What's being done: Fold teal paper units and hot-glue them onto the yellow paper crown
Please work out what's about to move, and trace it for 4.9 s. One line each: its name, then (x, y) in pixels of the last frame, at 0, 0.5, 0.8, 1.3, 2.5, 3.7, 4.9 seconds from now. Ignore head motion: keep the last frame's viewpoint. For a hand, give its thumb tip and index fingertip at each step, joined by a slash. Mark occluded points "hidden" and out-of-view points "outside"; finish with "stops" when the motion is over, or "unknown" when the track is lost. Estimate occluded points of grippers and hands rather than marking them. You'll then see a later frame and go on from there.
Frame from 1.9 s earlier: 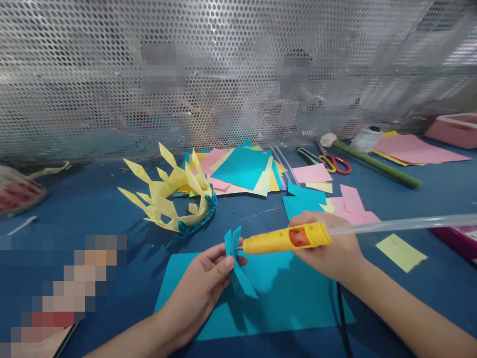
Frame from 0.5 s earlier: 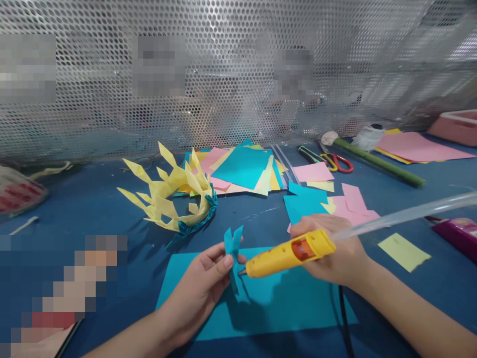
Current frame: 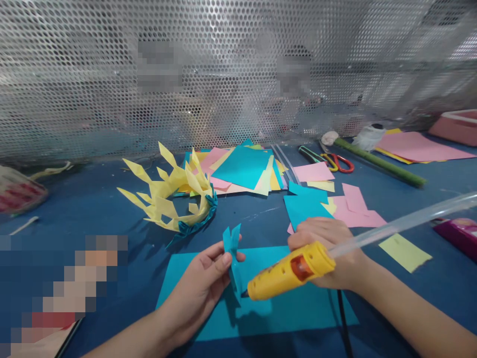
yellow hot glue gun: (296, 270) (343, 201) (337, 190) (342, 200) stops
folded teal paper unit: (233, 258) (230, 253) (229, 253) (234, 258) (242, 268) (247, 281) (250, 287)
left hand: (235, 249)/(239, 242) (231, 245)/(236, 233) (232, 246)/(237, 234) (232, 252)/(233, 234) (240, 265)/(234, 269) (234, 279)/(235, 299) (236, 286)/(244, 286)
right hand: (295, 249)/(297, 256) (336, 205)/(363, 214) (333, 201)/(347, 204) (269, 250)/(275, 238) (243, 278)/(246, 248) (252, 274)/(257, 273) (258, 295)/(257, 295)

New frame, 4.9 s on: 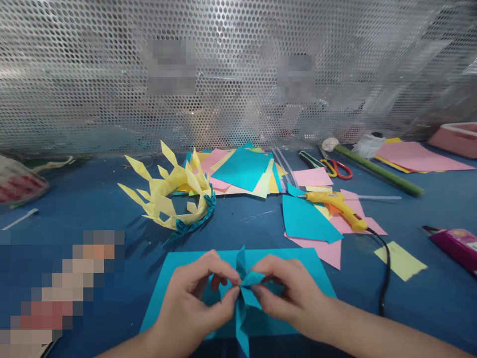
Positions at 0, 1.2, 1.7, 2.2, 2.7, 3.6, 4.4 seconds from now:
folded teal paper unit: (244, 287) (246, 304) (247, 312) (248, 299) (243, 284) (243, 282) (243, 279)
left hand: (230, 286)/(237, 285) (256, 320)/(241, 316) (255, 322)/(241, 315) (247, 298)/(245, 302) (242, 285)/(246, 283) (239, 281)/(250, 286) (241, 280)/(243, 283)
right hand: (251, 295)/(250, 295) (257, 327)/(260, 335) (257, 320)/(258, 329) (254, 320)/(252, 310) (262, 291)/(248, 288) (251, 279)/(251, 284) (248, 276)/(248, 285)

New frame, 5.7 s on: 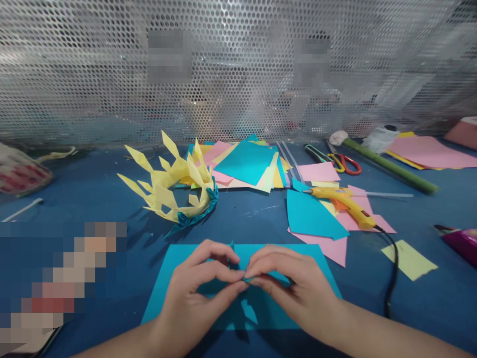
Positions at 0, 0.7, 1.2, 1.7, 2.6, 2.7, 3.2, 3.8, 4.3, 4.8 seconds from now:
folded teal paper unit: (243, 277) (247, 276) (254, 293) (250, 274) (249, 273) (246, 274) (244, 273) (240, 272) (232, 277) (218, 288)
left hand: (241, 277)/(243, 285) (240, 272)/(245, 275) (241, 280)/(248, 288) (232, 262)/(241, 270) (239, 263)/(239, 270) (239, 261)/(237, 268) (244, 273)/(242, 274) (234, 262)/(238, 265) (232, 265)/(230, 242) (222, 287)/(217, 290)
right hand: (254, 277)/(246, 283) (248, 271)/(243, 275) (246, 273)/(250, 282) (247, 264)/(247, 254) (254, 262)/(250, 264) (255, 267)/(246, 264) (257, 277)/(249, 277) (251, 272)/(240, 280) (235, 292)/(233, 282) (223, 298)/(222, 298)

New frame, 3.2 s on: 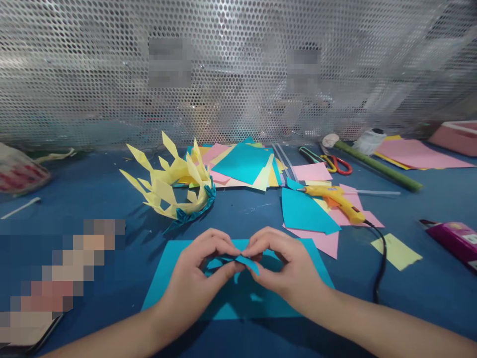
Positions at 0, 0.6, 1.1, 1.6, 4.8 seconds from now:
folded teal paper unit: (240, 261) (237, 260) (229, 264) (216, 275) (223, 268)
left hand: (240, 261)/(239, 261) (231, 252)/(235, 254) (229, 253)/(227, 233) (219, 274)/(214, 278) unknown
right hand: (253, 265)/(245, 263) (247, 260)/(237, 266) (231, 277)/(230, 266) (221, 282)/(219, 283) (235, 284)/(227, 289)

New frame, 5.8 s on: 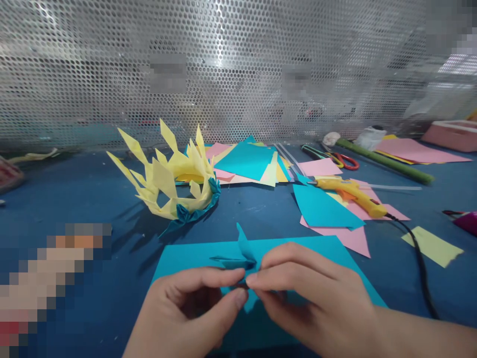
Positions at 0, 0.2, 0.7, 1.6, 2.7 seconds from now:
folded teal paper unit: (244, 266) (243, 270) (236, 258) (245, 267) (243, 271)
left hand: (249, 296)/(246, 282) (244, 285)/(242, 280) (241, 268)/(235, 264) (241, 290)/(244, 276) (242, 292)/(236, 286)
right hand: (266, 289)/(253, 294) (268, 307)/(249, 300) (272, 300)/(242, 284) (243, 298)/(249, 304) (243, 300)/(252, 315)

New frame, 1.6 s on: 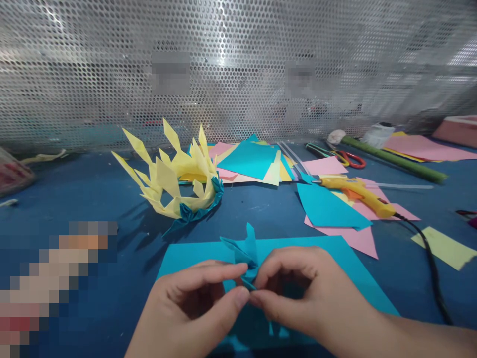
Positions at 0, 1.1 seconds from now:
left hand: (245, 289)/(248, 275) (245, 291)/(239, 285)
right hand: (247, 298)/(253, 304) (247, 299)/(256, 315)

